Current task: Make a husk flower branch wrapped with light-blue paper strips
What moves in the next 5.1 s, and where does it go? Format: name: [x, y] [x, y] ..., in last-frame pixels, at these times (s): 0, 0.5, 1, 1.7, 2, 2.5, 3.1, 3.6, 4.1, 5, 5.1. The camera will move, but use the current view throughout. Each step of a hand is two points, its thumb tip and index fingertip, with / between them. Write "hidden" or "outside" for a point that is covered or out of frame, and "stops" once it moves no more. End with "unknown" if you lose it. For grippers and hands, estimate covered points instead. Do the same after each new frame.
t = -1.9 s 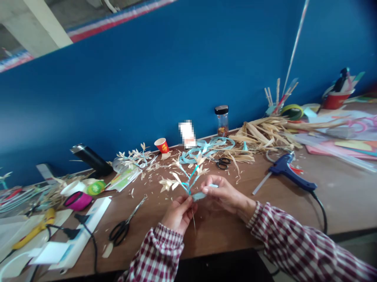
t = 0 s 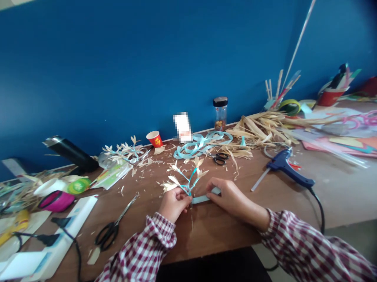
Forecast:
light-blue paper strip: [202, 199] [203, 199] [203, 197] [203, 196] [203, 197] [203, 198] [209, 194] [210, 193] [209, 194] [212, 189] [212, 190]
blue hot glue gun: [283, 163] [283, 163] [283, 163] [283, 163] [283, 163] [283, 163] [283, 162] [289, 158] [296, 156] [217, 200] [216, 200]
left hand: [196, 198]/[192, 195] [189, 204]/[196, 197] [190, 207]/[199, 204] [191, 210]/[198, 205] [191, 214]/[196, 207] [191, 215]/[196, 209] [187, 215]/[196, 208] [191, 214]/[197, 208] [191, 215]/[197, 208] [192, 213]/[195, 208] [191, 212]/[195, 207]
right hand: [210, 195]/[208, 194] [210, 198]/[208, 196] [212, 192]/[207, 195] [207, 202]/[203, 202] [209, 202]/[206, 204] [211, 202]/[206, 203] [281, 180]/[281, 175] [298, 169]/[297, 159] [304, 167]/[297, 159] [221, 207]/[228, 220] [220, 207]/[229, 221]

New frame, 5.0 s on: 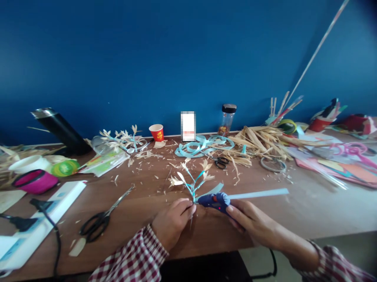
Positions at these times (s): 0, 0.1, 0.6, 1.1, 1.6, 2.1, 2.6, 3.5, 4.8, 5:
light-blue paper strip: [214, 190] [215, 191] [215, 190] [216, 189] [216, 188] [216, 188] [216, 188] [199, 201] [213, 190] [214, 188]
blue hot glue gun: [217, 201] [216, 202] [216, 200] [217, 198] [218, 197] [216, 195] [216, 196] [216, 193] [217, 197] [220, 195]
right hand: [226, 207]/[230, 221] [225, 207]/[231, 222] [224, 206]/[223, 214] [225, 204]/[224, 212] [225, 204]/[223, 213] [225, 202]/[224, 212] [225, 201]/[223, 211] [224, 198]/[225, 212] [228, 202]/[229, 216] [229, 200]/[228, 213]

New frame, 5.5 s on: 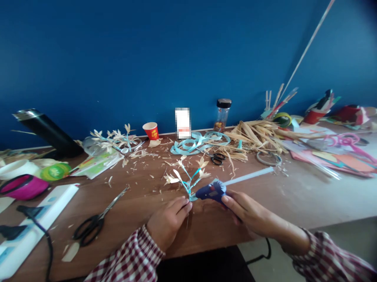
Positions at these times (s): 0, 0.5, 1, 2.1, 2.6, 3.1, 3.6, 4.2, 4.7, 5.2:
husk flower branch with blue-wrapped stems: [189, 185] [190, 185] [189, 184] [189, 185] [190, 185] [190, 185] [189, 185] [189, 182] [186, 171] [184, 163]
light-blue paper strip: [195, 198] [197, 196] [195, 198] [196, 196] [202, 192] [203, 191] [197, 196] [197, 194] [194, 187] [200, 169]
blue hot glue gun: [213, 191] [217, 192] [212, 189] [217, 191] [236, 191] [270, 167] [266, 168] stops
left hand: [186, 210]/[192, 204] [187, 210]/[192, 204] [186, 210]/[192, 204] [186, 211]/[192, 204] [185, 211]/[193, 205] [184, 210]/[194, 205] [186, 210]/[193, 205] [184, 193]/[184, 193] [189, 175]/[187, 180] [188, 170]/[186, 169]
right hand: [223, 195]/[224, 208] [226, 196]/[227, 210] [221, 194]/[223, 206] [226, 196]/[227, 209] [244, 199]/[240, 191] [274, 173]/[281, 164] [201, 186]/[201, 190] [195, 184]/[197, 185] [196, 180]/[197, 181] [199, 169]/[193, 171]

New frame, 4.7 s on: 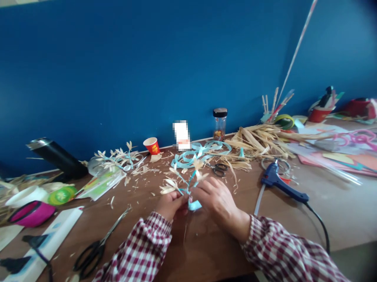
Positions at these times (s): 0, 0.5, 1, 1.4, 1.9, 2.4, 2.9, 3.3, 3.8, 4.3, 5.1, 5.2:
husk flower branch with blue-wrapped stems: [186, 188] [183, 179] [180, 181] [180, 182] [179, 183] [175, 179] [184, 177] [180, 180] [181, 178] [180, 176] [189, 182] [192, 181]
light-blue paper strip: [195, 205] [200, 184] [201, 186] [198, 192] [189, 219] [181, 204] [192, 192] [179, 216] [184, 217] [186, 217] hidden hidden
left hand: [189, 192]/[189, 196] [188, 187]/[186, 185] [185, 186]/[186, 187] [188, 187]/[186, 189] [188, 188]/[186, 190] [183, 183]/[183, 185] [193, 191]/[189, 195] [191, 188]/[187, 195] [189, 186]/[194, 189] [190, 186]/[194, 186] [199, 195]/[195, 197] [200, 195]/[197, 197]
right hand: [196, 197]/[198, 198] [198, 185]/[193, 188] [195, 188]/[191, 191] [194, 193]/[189, 192] [194, 204]/[183, 202] [192, 201]/[191, 199] [194, 196]/[195, 205] [195, 193]/[198, 202] [194, 191]/[195, 200] [194, 191]/[195, 200] [192, 189]/[193, 189] [193, 188]/[195, 194]

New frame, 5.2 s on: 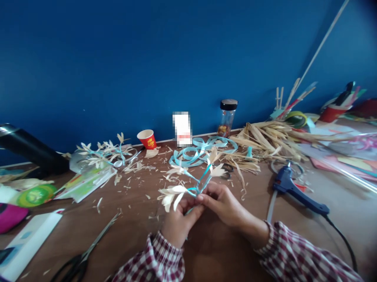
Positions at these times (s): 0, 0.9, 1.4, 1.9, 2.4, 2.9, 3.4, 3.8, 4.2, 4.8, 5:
husk flower branch with blue-wrapped stems: [196, 186] [201, 185] [203, 188] [206, 196] [202, 186] [199, 188] [193, 185] [200, 185] [196, 186] [196, 188] [205, 180]
light-blue paper strip: hidden [190, 250] [194, 257] [200, 266] [200, 263] [200, 260] [192, 245] [201, 216] [204, 216] [206, 227] [228, 229]
left hand: [205, 204]/[200, 205] [208, 210]/[206, 213] [210, 216]/[207, 220] [213, 227]/[214, 231] [202, 208]/[200, 217] [211, 222]/[211, 225] [205, 213]/[204, 222] [200, 204]/[203, 217] [207, 215]/[203, 222] [217, 231]/[215, 230] [208, 239]/[207, 239]
right hand: [198, 197]/[200, 203] [205, 195]/[206, 208] [207, 197]/[212, 211] [214, 207]/[199, 210] [203, 202]/[202, 208] [212, 203]/[207, 219] [207, 203]/[200, 205] [203, 201]/[204, 210] [202, 205]/[208, 211] [203, 206]/[209, 212] [208, 200]/[210, 207]

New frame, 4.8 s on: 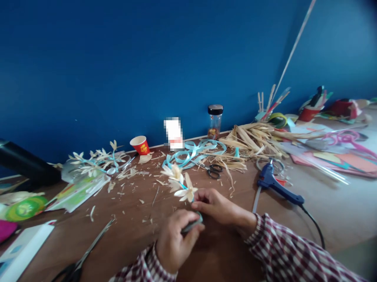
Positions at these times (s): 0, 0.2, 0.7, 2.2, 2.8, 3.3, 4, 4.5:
husk flower branch with blue-wrapped stems: [186, 188] [193, 180] [188, 190] [191, 193] [189, 190] [188, 190] [186, 191] [180, 187]
light-blue paper strip: [194, 223] [214, 222] [204, 229] [208, 227] [208, 220] [208, 221] [198, 214] [192, 204]
left hand: [204, 226]/[203, 225] [194, 232]/[195, 233] [194, 210]/[189, 208] [195, 211]/[196, 218] [194, 207]/[194, 212] [193, 205]/[192, 210] [192, 203]/[191, 214] [187, 198]/[187, 204]
right hand: [191, 205]/[198, 209] [195, 198]/[199, 205] [193, 208]/[194, 209] [188, 202]/[194, 210] [188, 201]/[193, 205] [192, 195]/[193, 198] [189, 197]/[192, 203] [191, 194]/[194, 193]

